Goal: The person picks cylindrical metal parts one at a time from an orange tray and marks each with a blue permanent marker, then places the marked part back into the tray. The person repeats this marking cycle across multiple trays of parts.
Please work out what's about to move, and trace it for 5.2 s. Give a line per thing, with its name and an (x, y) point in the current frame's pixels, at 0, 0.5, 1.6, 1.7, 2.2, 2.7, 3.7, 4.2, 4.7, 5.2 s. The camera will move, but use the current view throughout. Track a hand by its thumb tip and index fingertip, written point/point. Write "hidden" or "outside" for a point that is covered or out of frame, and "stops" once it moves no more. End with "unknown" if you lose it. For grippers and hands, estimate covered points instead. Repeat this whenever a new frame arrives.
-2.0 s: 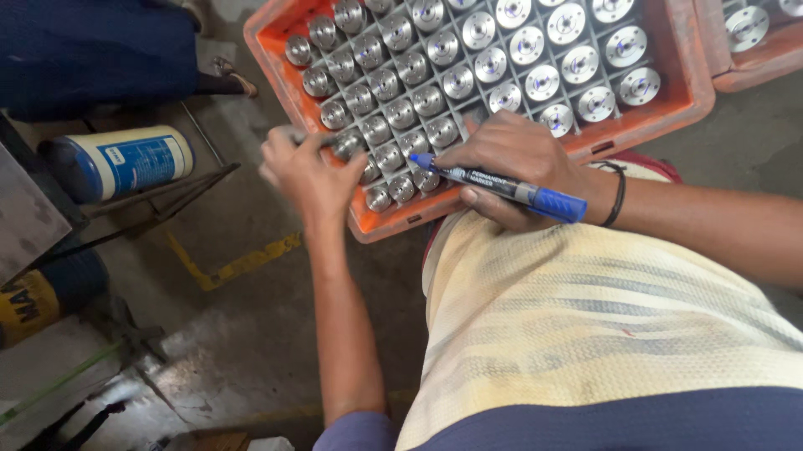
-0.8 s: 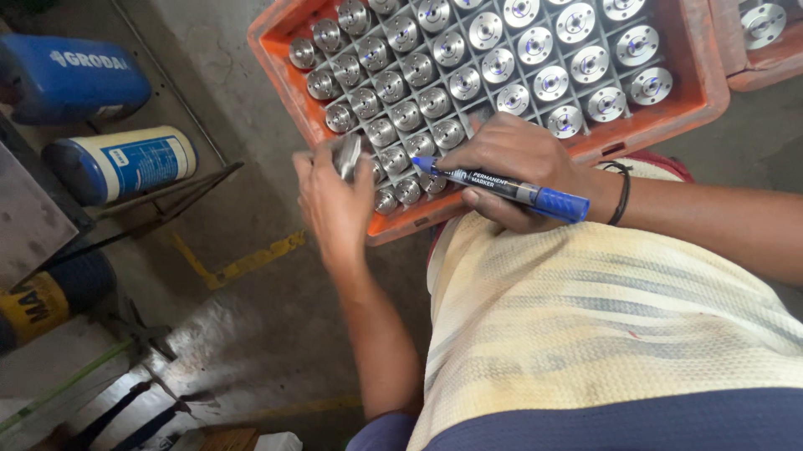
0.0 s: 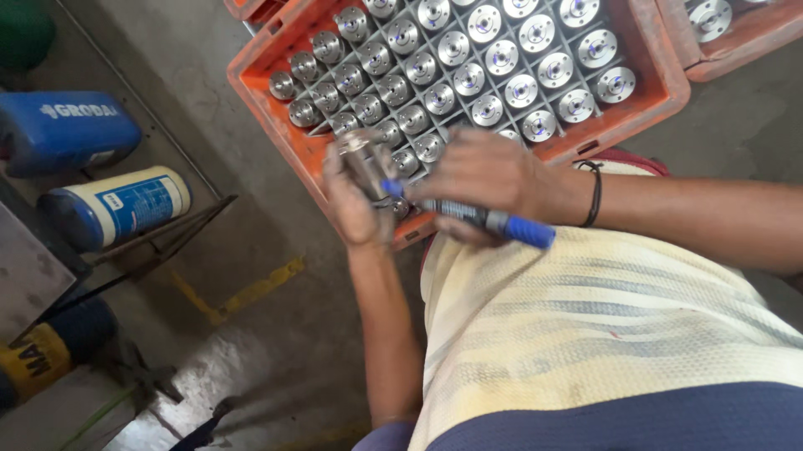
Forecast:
blue permanent marker: (469, 214) (488, 198) (476, 219) (473, 194) (485, 206) (495, 187) (492, 198) (502, 176) (517, 163) (494, 203)
steel cylindrical part: (370, 167) (385, 163) (328, 141) stops
steel cylindrical part: (344, 124) (344, 124) (353, 145) (383, 144) (390, 148) hidden hidden hidden hidden hidden
steel cylindrical part: (368, 108) (368, 108) (368, 108) (368, 108) (368, 108) (368, 108) (395, 143) (365, 115) hidden hidden
steel cylindrical part: (394, 90) (394, 90) (394, 90) (394, 90) (394, 90) (394, 90) (394, 90) (394, 90) (394, 90) (361, 110)
left hand: (325, 145)/(373, 133) (367, 145)/(374, 129) (320, 128)/(349, 106) (347, 124)/(380, 108) (369, 133)/(377, 118) (377, 119)/(342, 106) (389, 119)/(386, 104) (382, 125)/(351, 98) (397, 93)/(366, 86) (334, 99)/(356, 75)
right hand: (441, 216)/(419, 193) (458, 208)/(436, 188) (449, 215)/(428, 191) (448, 203)/(428, 178) (458, 209)/(439, 185) (465, 190)/(446, 167) (464, 198)/(447, 173) (472, 178)/(455, 149) (483, 165)/(468, 134) (468, 199)/(451, 171)

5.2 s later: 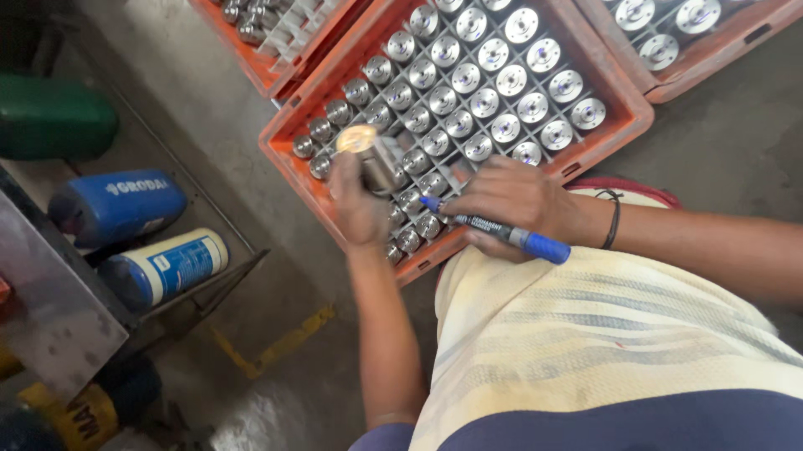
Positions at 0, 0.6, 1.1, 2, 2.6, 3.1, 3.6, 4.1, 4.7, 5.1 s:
blue permanent marker: (494, 228) (501, 201) (523, 187) (552, 167) (526, 197) (549, 167) (625, 146) (644, 117) (568, 178) (571, 189)
steel cylindrical part: (371, 160) (413, 169) (388, 139) hidden hidden (397, 140) stops
steel cylindrical part: hidden hidden hidden hidden hidden hidden (435, 149) (423, 141) (473, 149) (461, 148)
left hand: (348, 154)/(365, 133) (402, 155)/(405, 145) (405, 147)/(372, 121) (430, 161)/(405, 141) (394, 147)/(421, 135) (435, 154)/(410, 144) (457, 141)/(423, 135) (414, 156)/(393, 135) (454, 127)/(463, 119) (467, 137)/(460, 131)
right hand: (471, 227)/(452, 204) (469, 212)/(451, 190) (493, 190)/(478, 166) (521, 165)/(504, 141) (493, 208)/(473, 185) (519, 176)/(499, 149) (588, 155)/(569, 128) (599, 133)/(581, 105) (541, 187)/(520, 165) (542, 189)/(524, 165)

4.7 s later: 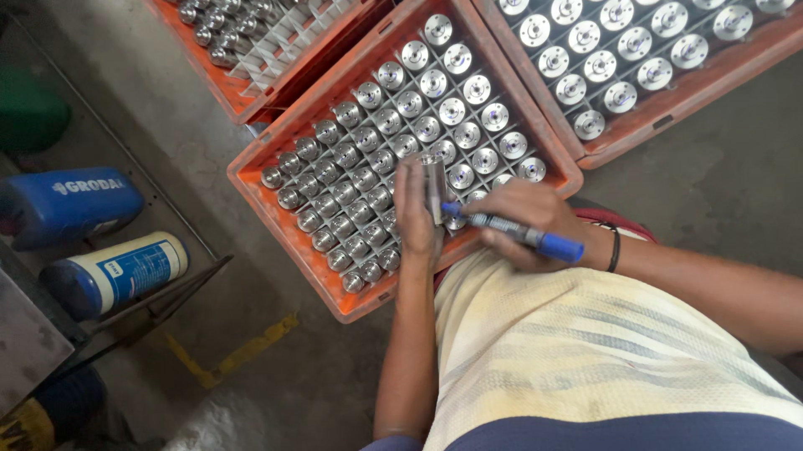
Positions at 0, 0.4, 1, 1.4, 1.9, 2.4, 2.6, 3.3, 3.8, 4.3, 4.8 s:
blue permanent marker: (512, 229) (513, 240) (531, 195) (532, 161) (529, 157) (497, 214) (499, 232) (514, 195) (509, 189) (484, 205) (493, 219)
steel cylindrical part: (434, 188) (422, 188) (418, 182) (423, 175) hidden hidden hidden hidden hidden hidden hidden
steel cylindrical part: (405, 145) (405, 145) (405, 145) (405, 145) (406, 142) (402, 176) (404, 187) (410, 151) stops
steel cylindrical part: (366, 138) (366, 138) (366, 138) (366, 138) (366, 138) (366, 138) (366, 138) (366, 138) (365, 138) (399, 170) (398, 171)
left hand: (417, 169)/(426, 159) (428, 179)/(422, 171) (434, 195)/(402, 168) (442, 177)/(416, 162) (426, 147)/(397, 132) (368, 170)/(397, 147) (372, 177)/(398, 165) (411, 161)/(393, 145) (399, 135)/(366, 124) (368, 151)/(395, 134) (383, 157)/(394, 141)
right hand: (489, 235)/(471, 214) (489, 239)/(475, 215) (502, 191)/(487, 172) (500, 165)/(484, 148) (496, 164)/(481, 148) (470, 216)/(449, 197) (473, 227)/(454, 212) (487, 201)/(468, 175) (482, 196)/(465, 169) (459, 219)/(441, 195) (467, 223)/(448, 201)

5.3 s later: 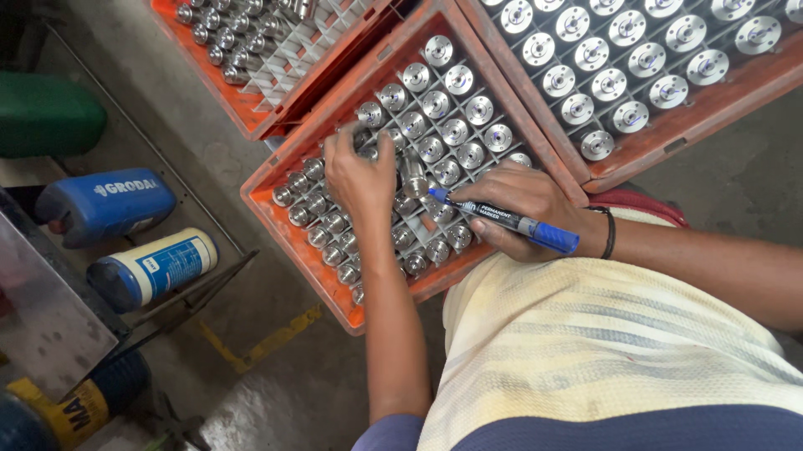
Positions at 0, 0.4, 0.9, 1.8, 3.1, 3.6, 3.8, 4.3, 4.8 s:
blue permanent marker: (503, 218) (506, 211) (496, 228) (492, 216) (482, 224) (485, 212) (458, 247) (477, 233) (479, 228)
steel cylindrical part: (353, 133) (339, 148) (403, 184) (372, 116) (348, 147) (352, 132) stops
steel cylindrical part: hidden hidden (353, 135) (353, 135) hidden (306, 170) (373, 184) (393, 195) (335, 149)
left hand: (386, 138)/(360, 129) (343, 154)/(328, 131) (373, 163)/(397, 147) (366, 143)/(336, 137) (373, 154)/(328, 129) (310, 175)/(288, 160) (341, 171)/(375, 150) (391, 182)/(387, 159) (341, 174)/(308, 156)
right hand: (476, 222)/(457, 198) (475, 218)/(458, 192) (463, 239)/(445, 216) (465, 220)/(450, 195) (454, 227)/(436, 201) (456, 220)/(438, 196) (437, 246)/(415, 226) (449, 243)/(428, 219) (452, 232)/(435, 208)

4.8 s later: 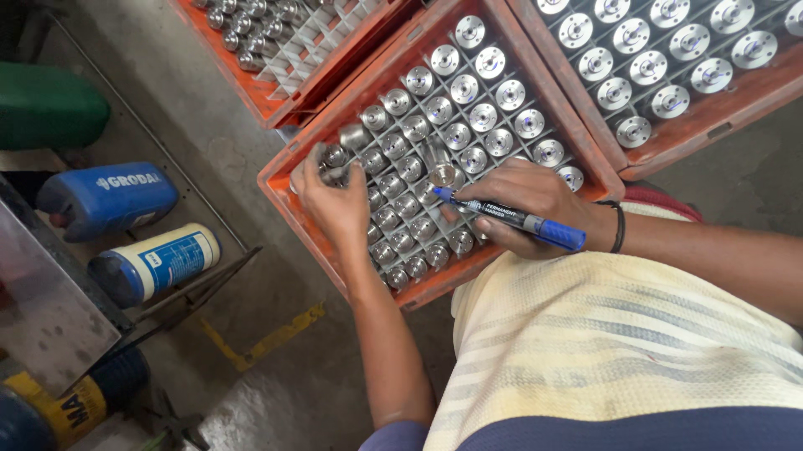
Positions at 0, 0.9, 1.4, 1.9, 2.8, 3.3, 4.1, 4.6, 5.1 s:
blue permanent marker: (509, 217) (505, 226) (503, 222) (507, 214) (505, 221) (510, 213) (493, 248) (506, 232) (521, 210)
steel cylindrical part: (394, 144) (394, 144) (394, 144) (391, 144) (410, 182) (393, 145) stops
steel cylindrical part: (341, 173) (412, 187) (365, 175) (361, 175) (354, 177) stops
steel cylindrical part: hidden hidden hidden hidden hidden (380, 169) (414, 184) (412, 187) hidden
left hand: (358, 163)/(325, 145) (385, 174)/(392, 148) (379, 167)/(370, 159) (407, 154)/(375, 146) (393, 168)/(401, 142) (402, 171)/(385, 158) (380, 170)/(410, 154) (408, 166)/(411, 157) (445, 187)/(421, 150)
right hand: (480, 221)/(464, 196) (477, 236)/(455, 215) (476, 229)/(455, 204) (480, 219)/(461, 193) (476, 233)/(455, 211) (481, 219)/(464, 194) (472, 242)/(447, 222) (479, 236)/(459, 215) (490, 214)/(476, 187)

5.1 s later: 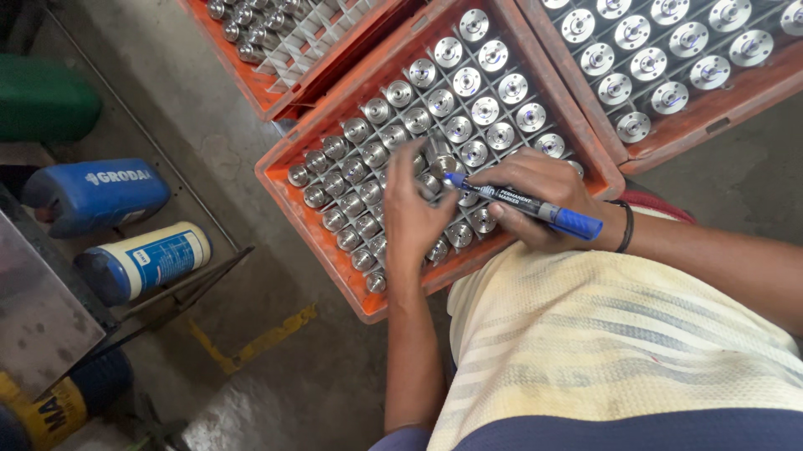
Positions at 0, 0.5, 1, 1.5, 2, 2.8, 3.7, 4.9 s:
blue permanent marker: (523, 203) (514, 212) (485, 209) (451, 242) (455, 244) (471, 211) (467, 248) (469, 219)
steel cylindrical part: (354, 169) (354, 169) (353, 167) (376, 188) (373, 199) (352, 169) hidden hidden
steel cylindrical part: (335, 147) (335, 147) (335, 147) (335, 147) (335, 147) (300, 162) (380, 197) (341, 144)
left hand: (445, 183)/(421, 145) (415, 164)/(402, 156) (365, 174)/(341, 165) (348, 182)/(368, 158) (352, 182)/(363, 163) (308, 166)/(285, 151) (358, 180)/(372, 170) (350, 166)/(323, 164)
right hand: (492, 207)/(478, 179) (483, 213)/(471, 186) (457, 213)/(443, 191) (429, 246)/(408, 225) (436, 246)/(415, 226) (443, 216)/(428, 191) (443, 248)/(423, 230) (443, 225)/(425, 203)

